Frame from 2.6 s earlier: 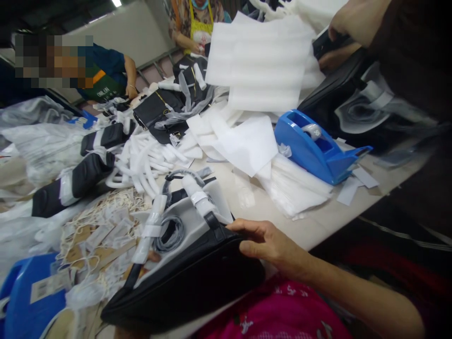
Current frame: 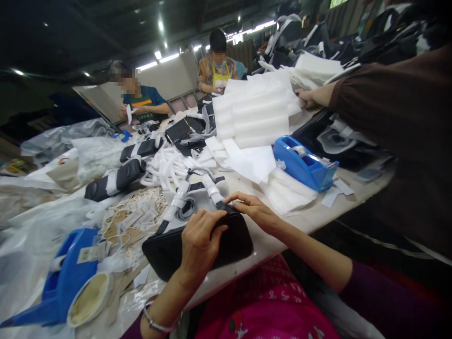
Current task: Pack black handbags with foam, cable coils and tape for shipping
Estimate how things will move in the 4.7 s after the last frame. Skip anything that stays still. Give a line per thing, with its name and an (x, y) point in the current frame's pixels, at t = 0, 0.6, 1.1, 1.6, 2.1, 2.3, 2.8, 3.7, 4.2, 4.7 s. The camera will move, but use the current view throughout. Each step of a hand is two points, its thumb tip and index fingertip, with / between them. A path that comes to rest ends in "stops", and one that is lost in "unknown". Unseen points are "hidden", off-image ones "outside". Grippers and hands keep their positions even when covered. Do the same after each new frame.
black handbag with wrapped handles: (198, 233) (186, 236) (186, 241) (188, 239) (196, 235) (201, 240) (201, 241) (205, 234) (207, 230) (201, 239)
left hand: (223, 224)/(226, 217) (205, 235)/(219, 219) (157, 249)/(159, 235) (164, 244)/(164, 240) (173, 233)/(165, 236) (174, 238)/(166, 238) (200, 236)/(211, 221) (212, 221)/(214, 211) (208, 227)/(221, 210) (207, 230)/(217, 216)
right hand: (231, 205)/(225, 206) (217, 236)/(218, 209) (216, 233)/(219, 214) (215, 226)/(223, 216) (216, 216)/(225, 215) (218, 217)/(227, 218) (220, 219)/(227, 217) (230, 217)/(232, 215) (236, 199)/(228, 192) (209, 195)/(213, 195)

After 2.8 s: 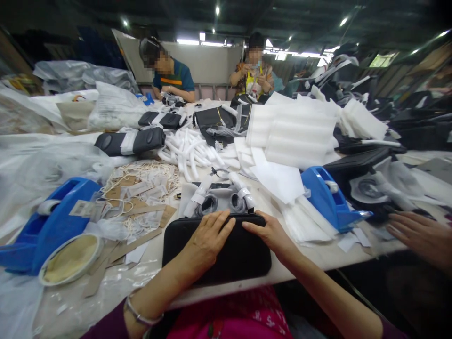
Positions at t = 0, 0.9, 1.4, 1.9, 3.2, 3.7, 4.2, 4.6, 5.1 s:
black handbag with wrapped handles: (217, 240) (223, 234) (234, 233) (217, 238) (216, 236) (217, 236) (217, 238) (218, 238) (215, 224)
left hand: (218, 234)/(234, 223) (229, 222)/(233, 212) (226, 227)/(248, 215) (226, 231)/(241, 220) (198, 193)/(195, 190) (201, 181)/(210, 168) (202, 178)/(209, 172) (208, 225)/(216, 216) (213, 237)/(222, 216)
right hand: (244, 225)/(248, 224) (253, 226)/(253, 224) (274, 212)/(268, 201) (238, 195)/(239, 196) (220, 210)/(214, 206) (205, 229)/(204, 220) (206, 228)/(206, 220) (217, 221)/(213, 223) (222, 157)/(221, 155)

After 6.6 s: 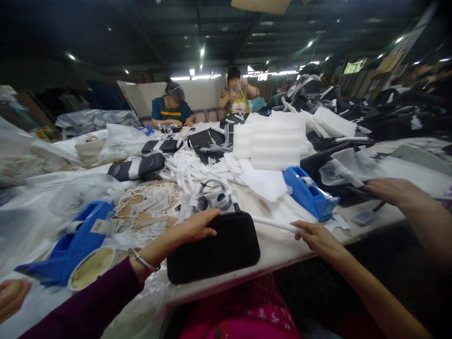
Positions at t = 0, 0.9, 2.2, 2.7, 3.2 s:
left hand: (213, 233)/(222, 219) (214, 233)/(220, 220) (212, 228)/(206, 223) (210, 220)/(204, 229) (209, 221)/(204, 228)
right hand: (296, 231)/(291, 235) (242, 220)/(239, 218) (215, 223)/(219, 222) stops

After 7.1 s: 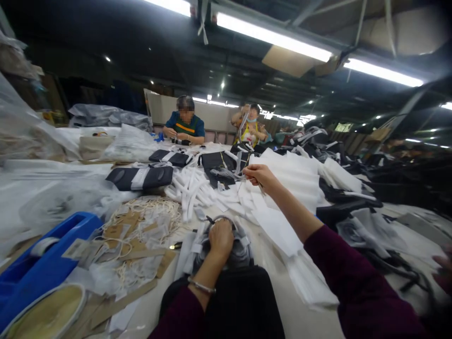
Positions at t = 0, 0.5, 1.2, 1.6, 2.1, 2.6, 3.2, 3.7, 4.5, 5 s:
black handbag with wrapped handles: (222, 294) (224, 297) (224, 253) (225, 306) (225, 310) (224, 310) (227, 308) (224, 306) (223, 308) (223, 302)
short white foam sleeve: (247, 179) (236, 226) (237, 230) (234, 222) (230, 217) (228, 225) (230, 224) (231, 223) (232, 220) (236, 222)
small brown card: hidden hidden hidden hidden hidden (230, 218) (232, 218) (241, 219) (232, 201) hidden
left hand: (223, 230)/(229, 230) (226, 226)/(229, 226) (222, 229)/(227, 230) (227, 221)/(228, 226) (224, 216)/(223, 218) (219, 216)/(213, 214) (229, 219)/(230, 222) (223, 228)/(231, 216) (230, 227)/(232, 222) (222, 232)/(227, 232)
right hand: (240, 175)/(244, 176) (238, 223)/(232, 223) (239, 223)/(232, 221) unknown

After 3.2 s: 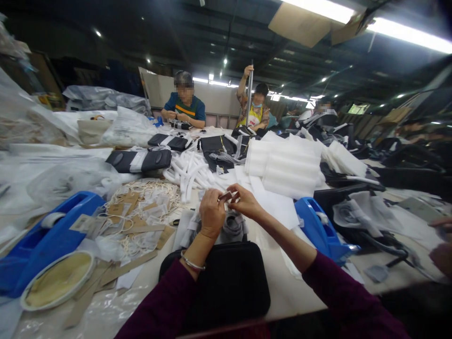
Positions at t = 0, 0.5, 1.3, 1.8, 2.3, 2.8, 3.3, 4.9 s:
black handbag with wrapped handles: (217, 271) (217, 271) (216, 272) (216, 268) (212, 267) stops
small brown card: (226, 197) (235, 198) (227, 181) hidden hidden hidden hidden hidden
left hand: (223, 197)/(223, 199) (217, 206)/(226, 196) (225, 206)/(227, 201) (217, 210)/(222, 210) (218, 209)/(223, 206) stops
right hand: (228, 205)/(225, 196) (232, 206)/(230, 205) (226, 187)/(223, 188) (240, 206)/(234, 204) outside/(338, 331) (270, 243)/(265, 243) (289, 315)/(283, 321) (295, 310)/(280, 301)

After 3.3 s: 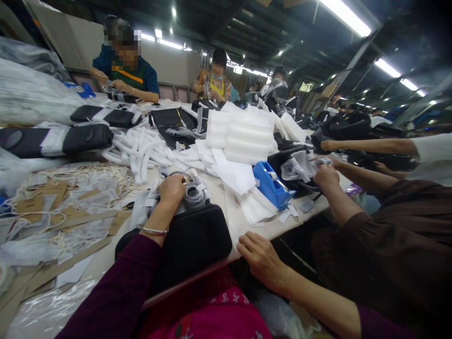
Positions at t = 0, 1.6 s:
right hand: (245, 252)/(241, 258) (250, 247)/(239, 245)

